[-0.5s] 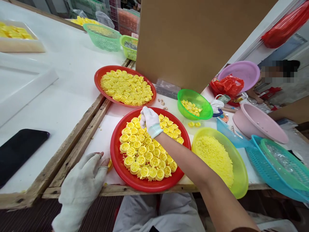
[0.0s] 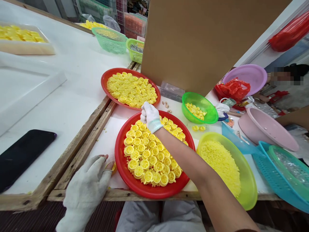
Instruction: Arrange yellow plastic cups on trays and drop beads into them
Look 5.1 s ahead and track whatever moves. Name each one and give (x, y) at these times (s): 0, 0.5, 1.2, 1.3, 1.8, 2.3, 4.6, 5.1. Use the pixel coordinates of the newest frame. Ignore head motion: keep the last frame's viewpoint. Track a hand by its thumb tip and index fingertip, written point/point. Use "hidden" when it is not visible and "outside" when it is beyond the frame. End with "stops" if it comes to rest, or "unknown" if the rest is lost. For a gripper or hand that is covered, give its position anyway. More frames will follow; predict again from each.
handful of yellow beads: (145, 114) (143, 116) (150, 127) (160, 130) (196, 164) (166, 152) (215, 146) (188, 145)
right hand: (143, 100)/(143, 108) (141, 100)/(141, 110) (151, 110)/(151, 118) (162, 117)/(162, 120) (202, 144)/(202, 158) (173, 138)/(164, 145) (226, 136)/(214, 140) (186, 137)/(183, 141)

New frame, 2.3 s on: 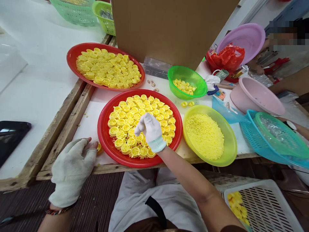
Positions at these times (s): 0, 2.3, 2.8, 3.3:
handful of yellow beads: (144, 127) (192, 116) (171, 120) (173, 107)
right hand: (148, 112)/(143, 122) (202, 103)/(192, 110) (168, 113)/(167, 117) (171, 99)/(167, 102)

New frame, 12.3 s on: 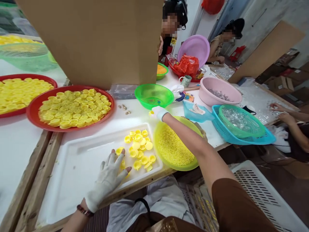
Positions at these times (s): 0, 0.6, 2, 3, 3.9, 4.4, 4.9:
pile of yellow plastic cups: (138, 150) (134, 155) (134, 155) (133, 152) stops
pair of yellow plastic cups: (152, 113) (143, 135) hidden hidden hidden hidden hidden
left hand: (131, 167)/(126, 153) (119, 145)/(120, 144) (133, 137)/(130, 130) (114, 155)/(115, 156) (119, 163)/(120, 159) (125, 166)/(122, 162) (140, 165)/(139, 165)
right hand: (148, 111)/(151, 110) (145, 146)/(146, 146) (135, 151)/(135, 148) (123, 139)/(122, 140) (135, 142)/(135, 142) (142, 140)/(141, 142) (183, 149)/(183, 142)

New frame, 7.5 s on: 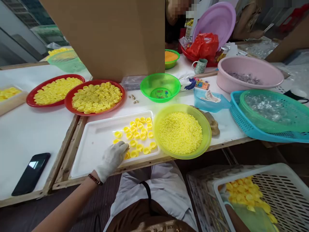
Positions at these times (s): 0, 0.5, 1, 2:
left hand: (128, 149)/(127, 152) (122, 131)/(123, 127) (101, 129)/(110, 127) (88, 156)/(91, 157)

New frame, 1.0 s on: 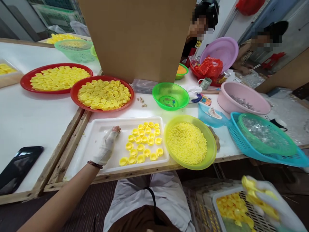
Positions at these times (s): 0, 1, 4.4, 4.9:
left hand: (115, 127)/(120, 125) (96, 153)/(98, 155) (148, 127)/(144, 122) (155, 132)/(152, 124)

